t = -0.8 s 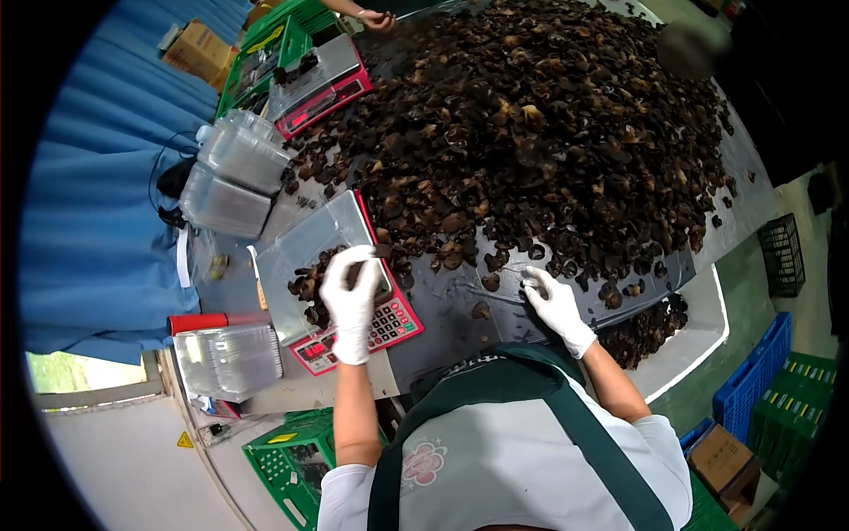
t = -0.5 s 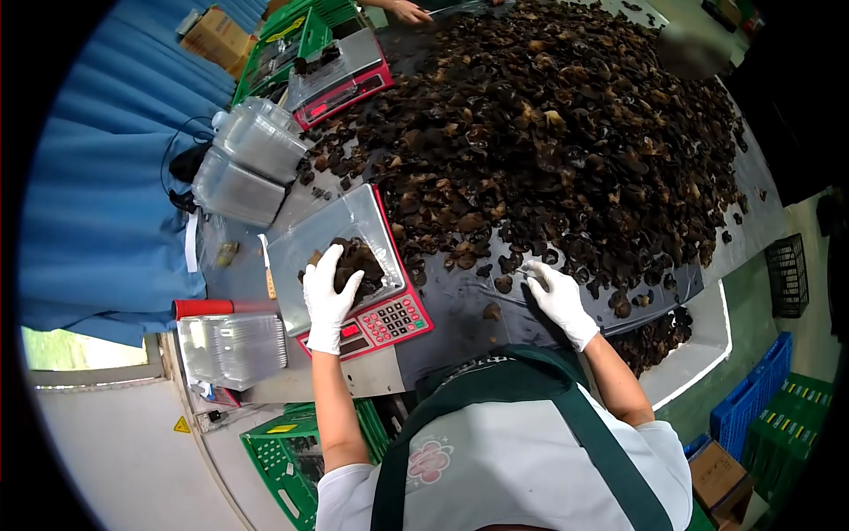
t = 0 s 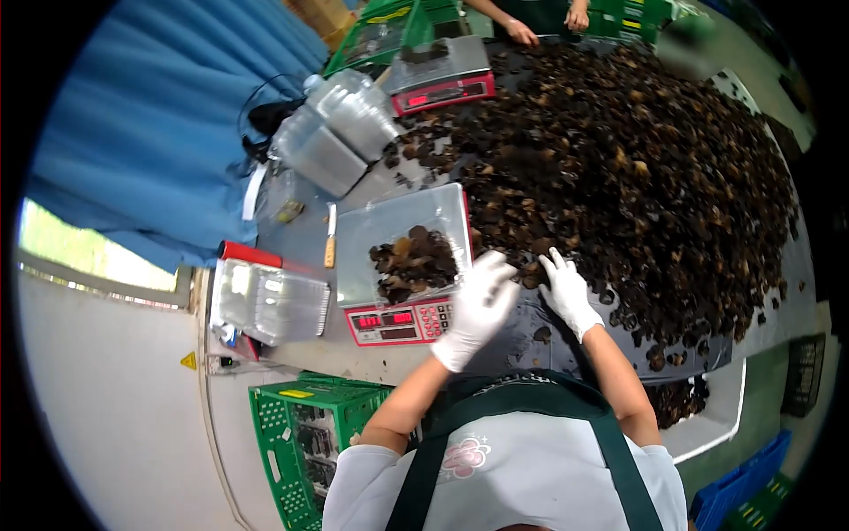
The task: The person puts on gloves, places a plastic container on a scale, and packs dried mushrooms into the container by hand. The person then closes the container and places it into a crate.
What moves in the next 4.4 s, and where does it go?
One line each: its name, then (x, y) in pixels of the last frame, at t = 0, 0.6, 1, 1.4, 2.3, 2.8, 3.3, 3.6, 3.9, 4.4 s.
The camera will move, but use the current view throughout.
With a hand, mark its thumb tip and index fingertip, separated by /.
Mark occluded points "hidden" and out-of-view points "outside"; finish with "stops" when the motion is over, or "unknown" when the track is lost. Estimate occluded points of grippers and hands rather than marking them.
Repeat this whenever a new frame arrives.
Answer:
clear plastic clamshell container: (414, 262) (414, 262) (414, 262) (414, 262) (414, 262) (419, 263) (438, 263) (440, 262) (450, 275) (472, 329)
dark dried mushroom piece: hidden hidden (527, 292) (397, 249) hidden hidden hidden hidden hidden hidden
left hand: (508, 287)/(505, 270) (546, 289)/(546, 269) (525, 300)/(524, 274) (394, 253)/(390, 241) (375, 297)/(363, 282) (388, 308)/(387, 300) (407, 312)/(401, 303) (408, 312)/(400, 301) (412, 314)/(405, 301) (413, 310)/(414, 299)
right hand: (546, 285)/(547, 258) (584, 312)/(586, 296) (565, 307)/(567, 290) (575, 301)/(584, 274) (479, 282)/(487, 253) (468, 274)/(466, 266) (491, 282)/(491, 269) (497, 283)/(499, 268) (507, 283)/(509, 268) (521, 285)/(526, 279)

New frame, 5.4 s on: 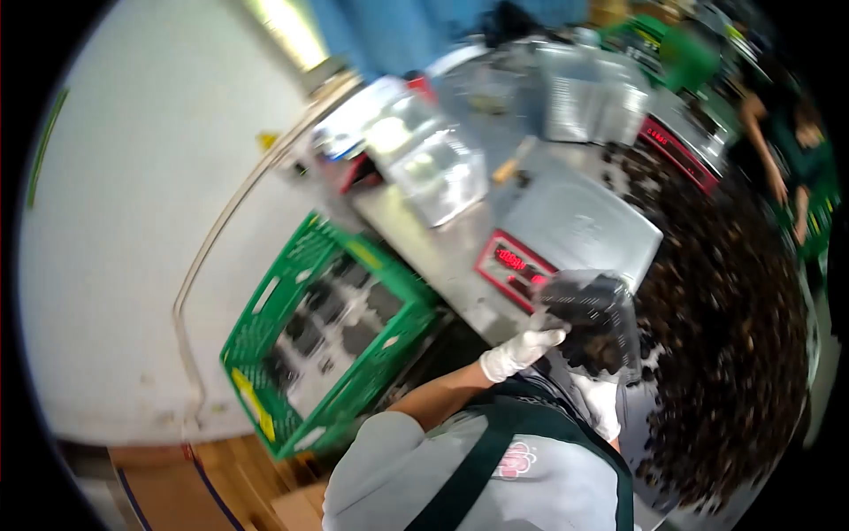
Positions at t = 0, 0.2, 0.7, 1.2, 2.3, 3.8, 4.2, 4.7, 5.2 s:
clear plastic clamshell container: (588, 325) (452, 285) (318, 361) (311, 346) hidden hidden hidden hidden hidden
clear plastic clamshell container: hidden hidden hidden hidden (454, 162) (588, 238) stops
handful of dried mushrooms: hidden hidden hidden hidden hidden hidden (659, 336) (645, 334) (650, 366)
left hand: (555, 333)/(569, 303) (429, 285)/(454, 274) (307, 353)/(308, 360) (352, 246)/(339, 229) (454, 173)/(449, 172) (614, 391)/(633, 370) (617, 377)/(636, 352) (614, 378)/(631, 356) (628, 370)/(642, 352)
right hand: (565, 371)/(578, 350) (517, 367)/(521, 358) (482, 361)/(485, 351) (504, 363)/(510, 354) (604, 409)/(606, 406) (651, 371)/(660, 363) (641, 350)/(653, 340) (648, 334)/(650, 334) (667, 447)/(666, 451)

